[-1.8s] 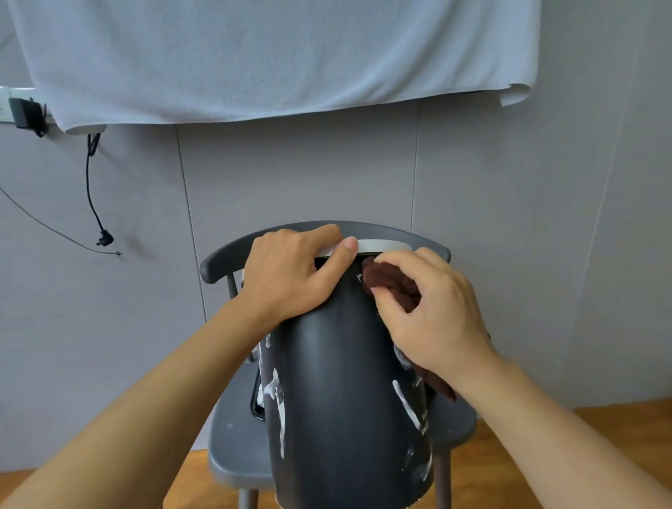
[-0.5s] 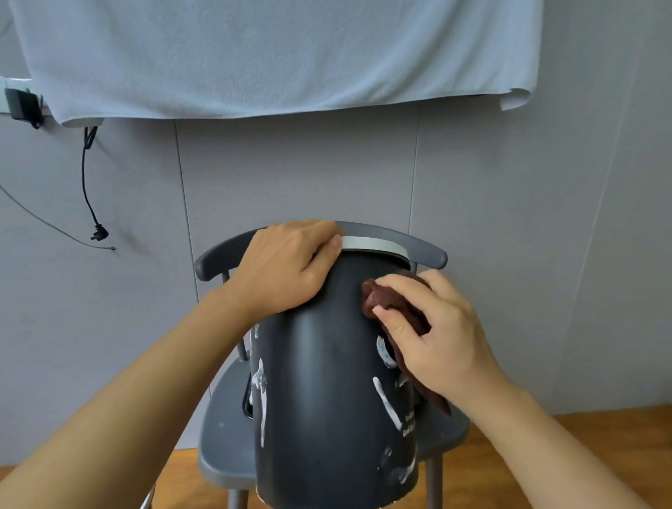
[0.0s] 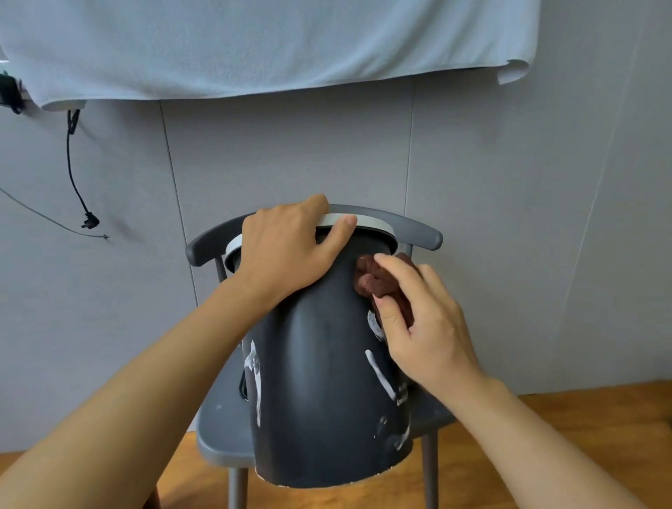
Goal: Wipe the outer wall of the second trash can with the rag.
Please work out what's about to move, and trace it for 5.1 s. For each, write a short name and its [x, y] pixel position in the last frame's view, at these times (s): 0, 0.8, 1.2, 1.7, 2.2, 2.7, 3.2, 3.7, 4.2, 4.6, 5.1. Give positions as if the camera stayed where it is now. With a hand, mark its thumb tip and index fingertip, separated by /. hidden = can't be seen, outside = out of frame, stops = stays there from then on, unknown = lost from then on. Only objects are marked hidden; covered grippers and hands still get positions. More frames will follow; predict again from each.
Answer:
black trash can with deer print: [320, 352] [310, 355] [305, 351] [299, 351] [303, 355] [304, 353] [301, 345] [299, 341] [301, 341] [301, 341] [296, 333]
brown rag: [383, 283] [374, 273] [353, 312] [359, 315] [351, 280] [360, 288] [369, 315] [351, 342] [344, 348] [361, 361] [367, 407]
left hand: [349, 214]/[310, 229] [336, 216]/[300, 236] [320, 214]/[283, 236] [310, 213]/[275, 235] [321, 215]/[282, 237] [321, 214]/[281, 235] [308, 211]/[269, 233] [303, 210]/[267, 230] [309, 211]/[268, 232] [312, 210]/[267, 232] [299, 209]/[257, 229]
right hand: [384, 295]/[383, 254] [360, 277]/[360, 247] [338, 319]/[333, 296] [347, 325]/[339, 303] [337, 290]/[326, 266] [343, 297]/[335, 275] [354, 319]/[346, 299] [335, 352]/[325, 330] [326, 359]/[318, 335] [343, 375]/[332, 351] [349, 421]/[335, 397]

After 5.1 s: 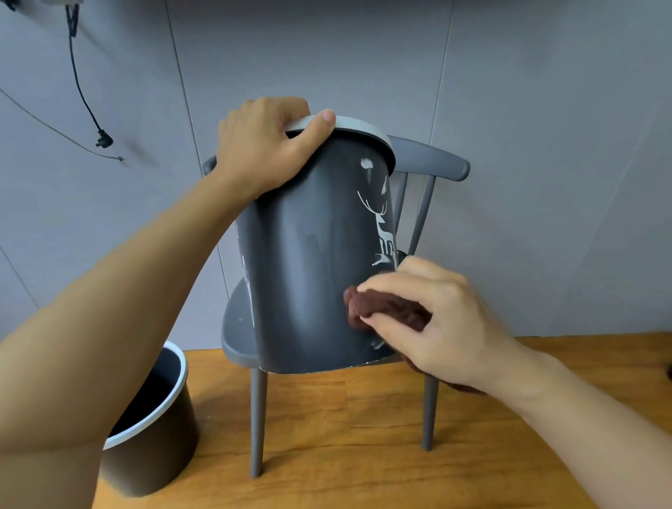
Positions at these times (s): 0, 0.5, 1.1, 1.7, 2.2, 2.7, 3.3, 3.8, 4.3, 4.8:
black trash can with deer print: [317, 247] [316, 245] [318, 246] [314, 243] [322, 246] [316, 242] [313, 243] [314, 244] [315, 246] [346, 255]
brown rag: [386, 309] [404, 300] [412, 289] [397, 327] [372, 365] [426, 304] [414, 328] [371, 377] [433, 287] [446, 267]
left hand: [324, 111]/[279, 135] [320, 110]/[278, 136] [320, 110]/[280, 138] [314, 110]/[272, 136] [325, 111]/[281, 137] [309, 114]/[317, 115] [305, 113]/[312, 115] [301, 113]/[310, 113] [349, 115]/[307, 128] [352, 117]/[332, 133]
right hand: [369, 319]/[355, 299] [388, 306]/[377, 280] [393, 292]/[384, 274] [380, 332]/[371, 309] [359, 372]/[343, 356] [408, 304]/[396, 287] [395, 324]/[386, 316] [349, 377]/[345, 370] [426, 259]/[416, 252] [450, 227]/[437, 225]

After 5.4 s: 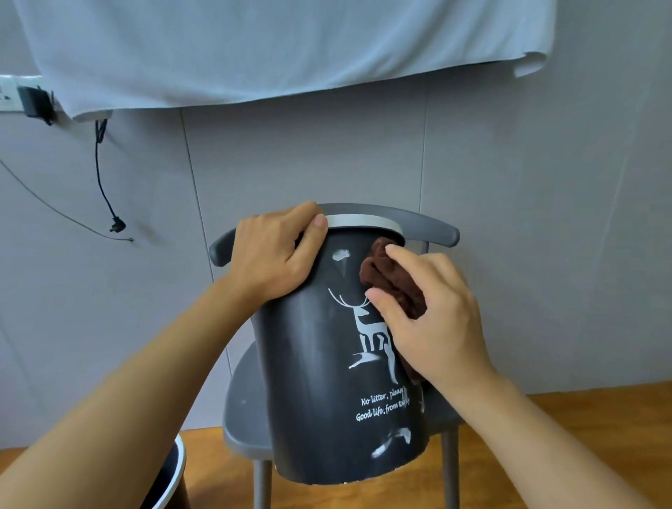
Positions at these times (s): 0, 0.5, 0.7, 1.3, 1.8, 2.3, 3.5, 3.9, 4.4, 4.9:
brown rag: [391, 277] [387, 274] [389, 279] [394, 284] [396, 265] [379, 265] [379, 267] [379, 268] [378, 259] [375, 278]
left hand: [317, 215]/[309, 232] [318, 214]/[313, 231] [319, 214]/[315, 233] [324, 212]/[321, 231] [324, 212]/[322, 231] [322, 214]/[321, 230] [329, 214]/[327, 229] [329, 217]/[326, 232] [334, 217]/[316, 235] [331, 229]/[292, 236]
right hand: [375, 289]/[393, 249] [379, 282]/[390, 249] [380, 283]/[382, 257] [382, 283]/[380, 264] [390, 263]/[385, 240] [367, 267]/[365, 246] [368, 269]/[358, 255] [368, 271]/[356, 260] [366, 265]/[360, 245] [368, 282]/[364, 256]

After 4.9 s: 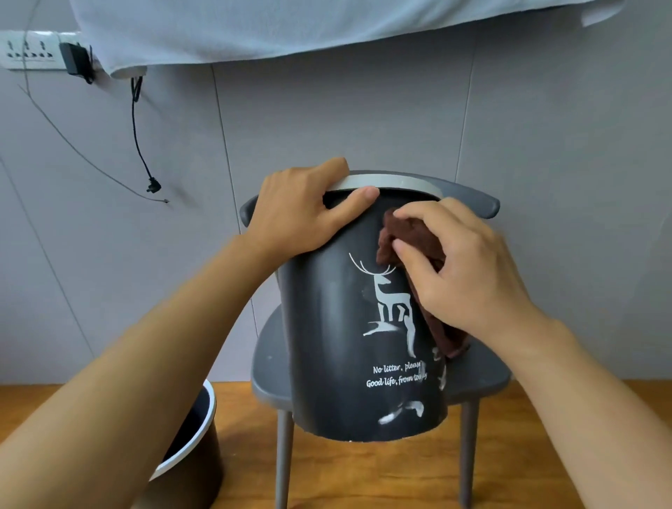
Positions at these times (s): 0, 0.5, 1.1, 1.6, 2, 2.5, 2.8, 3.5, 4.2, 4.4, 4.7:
black trash can with deer print: [361, 307] [365, 306] [361, 300] [354, 303] [353, 301] [355, 300] [354, 300] [355, 297] [346, 294] stops
brown rag: [411, 239] [391, 250] [400, 276] [396, 294] [400, 349] [375, 306] [389, 308] [387, 265] [419, 313] [432, 343] [384, 290]
left hand: [367, 186]/[325, 193] [361, 182]/[320, 194] [346, 180]/[306, 195] [339, 180]/[297, 195] [373, 170]/[320, 187] [373, 172]/[323, 188] [374, 172]/[323, 187] [378, 171]/[327, 187] [359, 169]/[308, 186] [358, 170]/[307, 186] [367, 170]/[318, 185]
right hand: [403, 243]/[400, 216] [382, 258]/[377, 233] [391, 284]/[382, 264] [383, 303]/[374, 286] [394, 359]/[378, 339] [366, 314]/[358, 301] [378, 316]/[370, 303] [376, 272]/[369, 254] [404, 317]/[396, 302] [413, 346]/[401, 332] [372, 297]/[366, 283]

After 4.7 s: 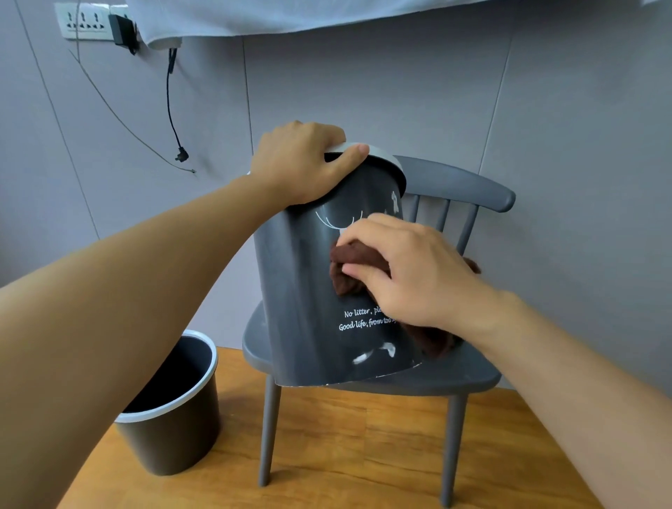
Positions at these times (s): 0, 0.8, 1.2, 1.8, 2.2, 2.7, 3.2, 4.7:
brown rag: [357, 261] [373, 384] [404, 393] [433, 345] [442, 347] [402, 343] [394, 357] [402, 242]
left hand: [361, 144]/[312, 156] [366, 147]/[318, 157] [367, 145]/[316, 157] [360, 144]/[308, 155] [366, 145]/[315, 155] [362, 146]/[310, 154] [376, 146]/[322, 155] [356, 147]/[308, 159]
right hand: [344, 267]/[340, 252] [365, 382]/[352, 371] [388, 390]/[378, 371] [413, 342]/[405, 325] [421, 342]/[411, 333] [386, 341]/[380, 328] [378, 364]/[371, 351] [387, 246]/[408, 224]

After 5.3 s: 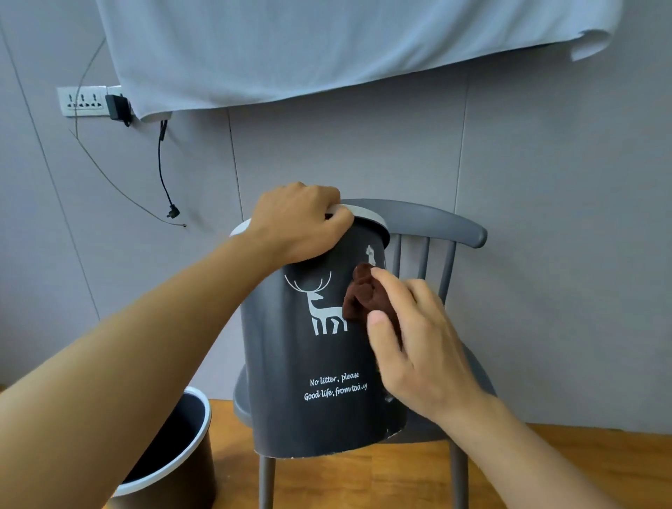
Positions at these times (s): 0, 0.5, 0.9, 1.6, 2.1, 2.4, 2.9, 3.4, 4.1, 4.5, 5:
black trash can with deer print: [318, 331] [312, 333] [306, 333] [309, 338] [307, 340] [307, 342] [303, 340] [301, 341] [303, 340] [301, 338] [299, 334]
brown rag: [368, 298] [366, 308] [406, 273] [384, 270] [361, 285] [369, 262] [360, 268] [373, 258] [337, 300] [336, 312] [331, 288]
left hand: [339, 204]/[317, 216] [335, 202]/[291, 219] [324, 203]/[279, 221] [330, 203]/[286, 223] [321, 205]/[278, 224] [321, 205]/[279, 225] [314, 203]/[273, 225] [314, 204]/[273, 228] [321, 202]/[281, 227] [315, 201]/[277, 225] [313, 201]/[273, 224]
right hand: [374, 309]/[372, 269] [349, 318]/[363, 283] [387, 275]/[407, 262] [368, 276]/[375, 247] [345, 295]/[350, 272] [349, 271]/[356, 257] [345, 275]/[347, 265] [356, 267]/[362, 256] [321, 310]/[325, 296] [319, 327]/[325, 313] [314, 301]/[319, 289]

